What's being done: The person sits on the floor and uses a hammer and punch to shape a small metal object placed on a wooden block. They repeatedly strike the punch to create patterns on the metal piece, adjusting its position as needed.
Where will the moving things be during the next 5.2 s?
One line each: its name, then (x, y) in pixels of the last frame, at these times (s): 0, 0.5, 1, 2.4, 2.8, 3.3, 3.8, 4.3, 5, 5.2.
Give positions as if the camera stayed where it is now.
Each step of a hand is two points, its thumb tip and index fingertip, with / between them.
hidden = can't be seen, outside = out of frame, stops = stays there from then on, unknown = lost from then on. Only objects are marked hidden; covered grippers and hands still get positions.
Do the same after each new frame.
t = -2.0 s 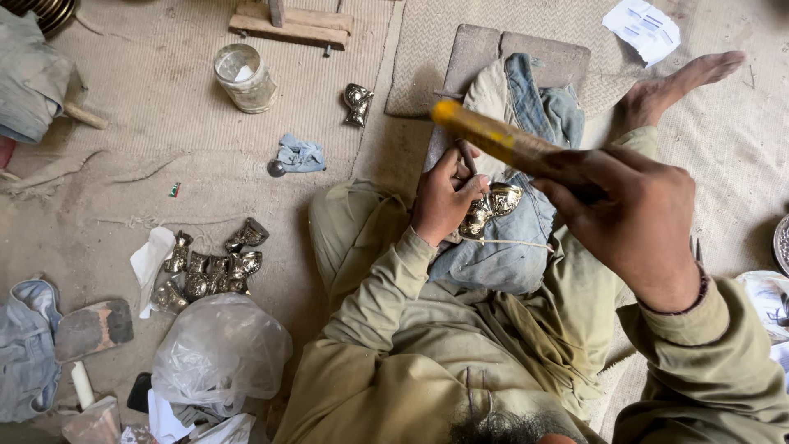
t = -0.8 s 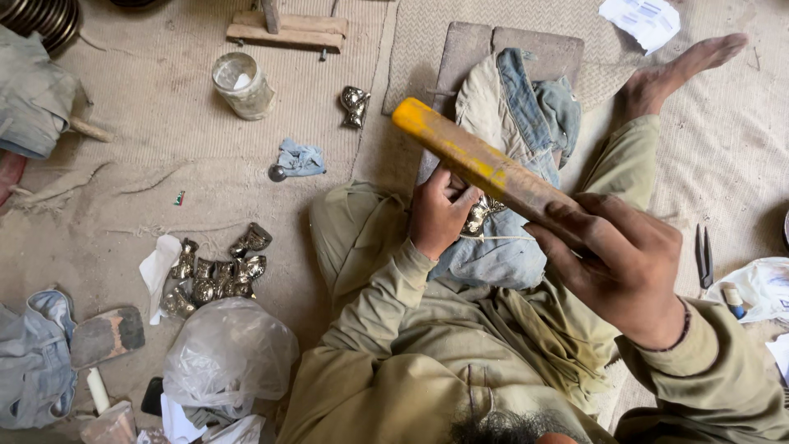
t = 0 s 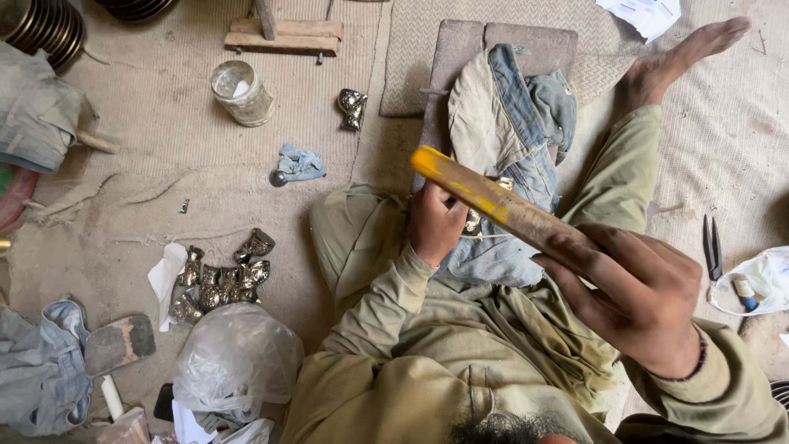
yellow-tipped wooden hammer stick: (530, 223) (542, 227) (542, 229) (530, 196) (532, 212) (647, 180) (528, 122) (524, 142) (527, 141) (528, 137)
shiny embossed metal ornament: (476, 220) (476, 220) (476, 220) (486, 213) (480, 211) (482, 202) stops
left hand: (469, 189)/(458, 176) (469, 192)/(458, 178) (471, 197)/(464, 190) (472, 190)/(473, 172) (468, 181)/(466, 163) (464, 181)/(455, 163) (485, 181)/(476, 156) (487, 179)/(472, 166) (488, 176)/(475, 170) (489, 178)/(473, 173)
right hand: (547, 261)/(565, 240) (558, 266)/(576, 245) (569, 274)/(598, 259) (493, 251)/(515, 214) (484, 264)/(508, 221) (601, 251)/(611, 226) (552, 156)/(568, 128) (571, 143)/(569, 129) (576, 147)/(566, 133) (577, 140)/(564, 124)

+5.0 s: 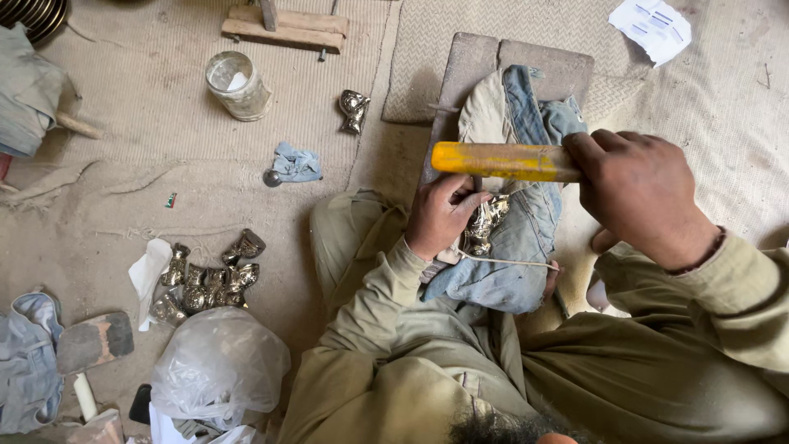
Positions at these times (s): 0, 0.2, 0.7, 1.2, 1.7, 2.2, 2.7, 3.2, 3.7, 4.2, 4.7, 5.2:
yellow-tipped wooden hammer stick: (533, 162) (534, 158) (534, 157) (530, 135) (513, 147) (513, 142) (512, 139) (527, 135) (522, 128) (527, 132) (542, 137) (529, 123)
small steel punch: (477, 186) (478, 183) (479, 185) (464, 182) (464, 181) (467, 179) (467, 178) (465, 176) (469, 176) stops
left hand: (491, 194)/(478, 186) (491, 196)/(474, 189) (487, 199)/(476, 184) (476, 193)/(466, 184) (480, 188)/(467, 182) (483, 189)/(470, 178) (485, 189)/(471, 183) (482, 189)/(472, 168) (488, 192)/(478, 171) stops
right hand: (581, 173)/(573, 158) (583, 166)/(572, 149) (582, 166)/(572, 145) (543, 186)/(544, 149) (540, 137)/(504, 117) (545, 128)/(504, 117) (543, 130)/(511, 114) (562, 126)/(524, 108) (566, 127)/(531, 110) (573, 118)/(539, 111) (569, 121)/(545, 120) (572, 123)/(547, 116)

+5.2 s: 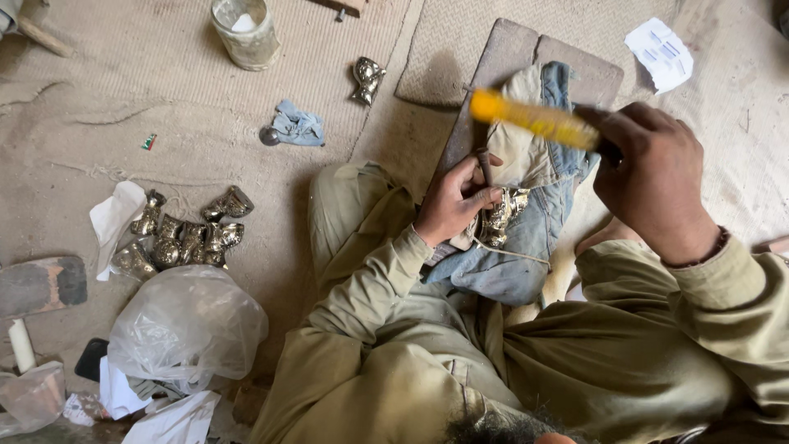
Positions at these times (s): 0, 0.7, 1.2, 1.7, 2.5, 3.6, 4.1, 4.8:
yellow-tipped wooden hammer stick: (561, 127) (573, 146) (571, 133) (590, 132) (593, 160) (561, 173) (573, 158) (563, 166)
small steel punch: (487, 173) (486, 174) (478, 168) (508, 182) (489, 196) (498, 197) stops
left hand: (497, 192)/(496, 169) (496, 196)/(497, 169) (485, 183)/(485, 160) (507, 202)/(506, 179) (499, 214)/(501, 194) (504, 220)/(501, 196) (504, 218)/(503, 192) (504, 219)/(511, 187)
right hand: (603, 135)/(581, 123) (609, 139)/(578, 128) (616, 139)/(591, 121) (636, 146)/(614, 128) (600, 196)/(616, 173) (590, 188)/(585, 173) stops

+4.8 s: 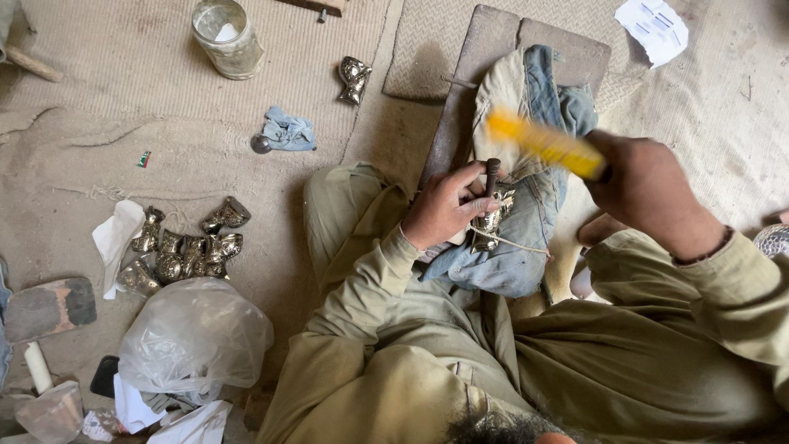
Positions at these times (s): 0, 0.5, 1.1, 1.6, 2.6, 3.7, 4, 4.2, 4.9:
yellow-tipped wooden hammer stick: (555, 147) (562, 143) (564, 129) (559, 134) (551, 163) (562, 152) (585, 139) (562, 159) (576, 178)
small steel punch: (492, 180) (470, 174) (486, 181) (486, 181) (487, 188) (486, 185) (482, 180) (484, 182) (483, 195)
left hand: (497, 206)/(502, 173) (482, 189)/(475, 171) (492, 206)/(494, 172) (491, 206)/(496, 174) (492, 204)/(489, 181) (488, 199)/(488, 174) (487, 197)/(488, 168) (487, 199)/(485, 167) (486, 201)/(479, 183)
right hand: (580, 171)/(583, 156) (592, 161)/(591, 145) (570, 167)/(579, 150) (576, 167)/(577, 146) (591, 166)/(583, 154) (611, 161)/(602, 150) (599, 166)/(600, 154) (603, 165)/(593, 152) (609, 176)/(605, 171)

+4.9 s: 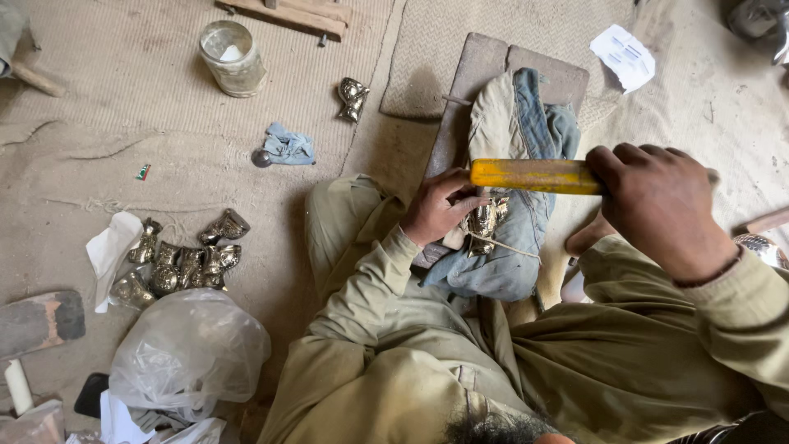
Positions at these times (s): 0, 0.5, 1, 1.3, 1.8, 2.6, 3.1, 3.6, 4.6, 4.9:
yellow-tipped wooden hammer stick: (570, 176) (587, 289) (540, 278) (533, 269) (548, 255) (568, 260) (580, 171) (573, 178) (589, 207) (589, 198)
small steel punch: (482, 196) (445, 184) (465, 190) (481, 201) (511, 195) (480, 187) (487, 187) (486, 184) (488, 188) (488, 193)
left hand: (485, 202)/(478, 184) (455, 190)/(452, 175) (470, 202)/(477, 183) (481, 205)/(488, 191) (510, 207)/(516, 188) (493, 202)/(489, 175) (500, 200)/(494, 174) (498, 199)/(493, 176) (503, 203)/(486, 193) (502, 205)/(487, 190)
right hand: (600, 173)/(596, 169) (562, 318)/(569, 296) (496, 294)/(503, 268) (489, 289)/(497, 255) (509, 267)/(516, 252) (539, 278)/(557, 261) (614, 188)/(602, 162) (605, 204)/(593, 175) (607, 218)/(603, 191) (615, 210)/(610, 183)

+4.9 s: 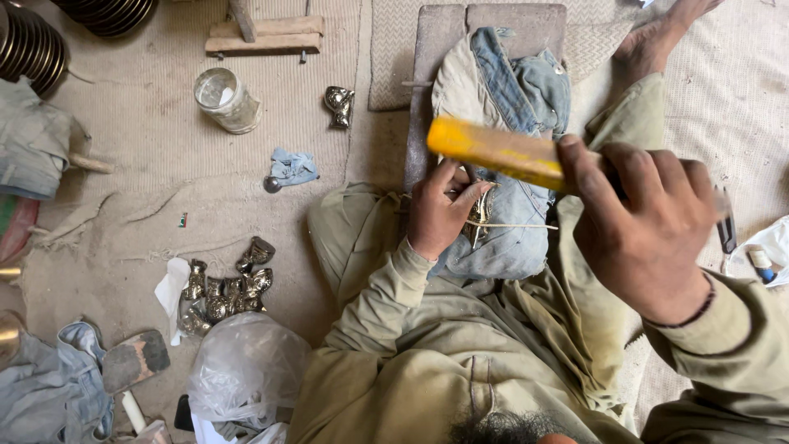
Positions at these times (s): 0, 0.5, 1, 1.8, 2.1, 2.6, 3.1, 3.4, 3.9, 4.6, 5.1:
yellow-tipped wooden hammer stick: (555, 164) (571, 177) (559, 180) (580, 202) (580, 209) (597, 210) (602, 262) (593, 225) (575, 205) (585, 197) (604, 199)
small steel punch: (471, 175) (467, 174) (465, 181) hidden hidden hidden (436, 173) (494, 183) (518, 180) (510, 180) (511, 182)
left hand: (487, 184)/(470, 171) (483, 185)/(468, 180) (482, 187)/(470, 176) (476, 193)/(468, 180) (471, 194)/(466, 173) (466, 200)/(461, 184) (456, 181)/(446, 168) (500, 200)/(500, 176) (511, 199)/(521, 166) stops
right hand: (590, 170)/(573, 141) (587, 181)/(569, 151) (583, 195)/(570, 156) (580, 217)/(575, 175) (590, 218)/(577, 175) (594, 213)/(578, 174) (608, 273)/(623, 239) (569, 265)/(586, 257) (591, 235)/(603, 215) (606, 231)/(612, 215) (615, 238)/(619, 219)

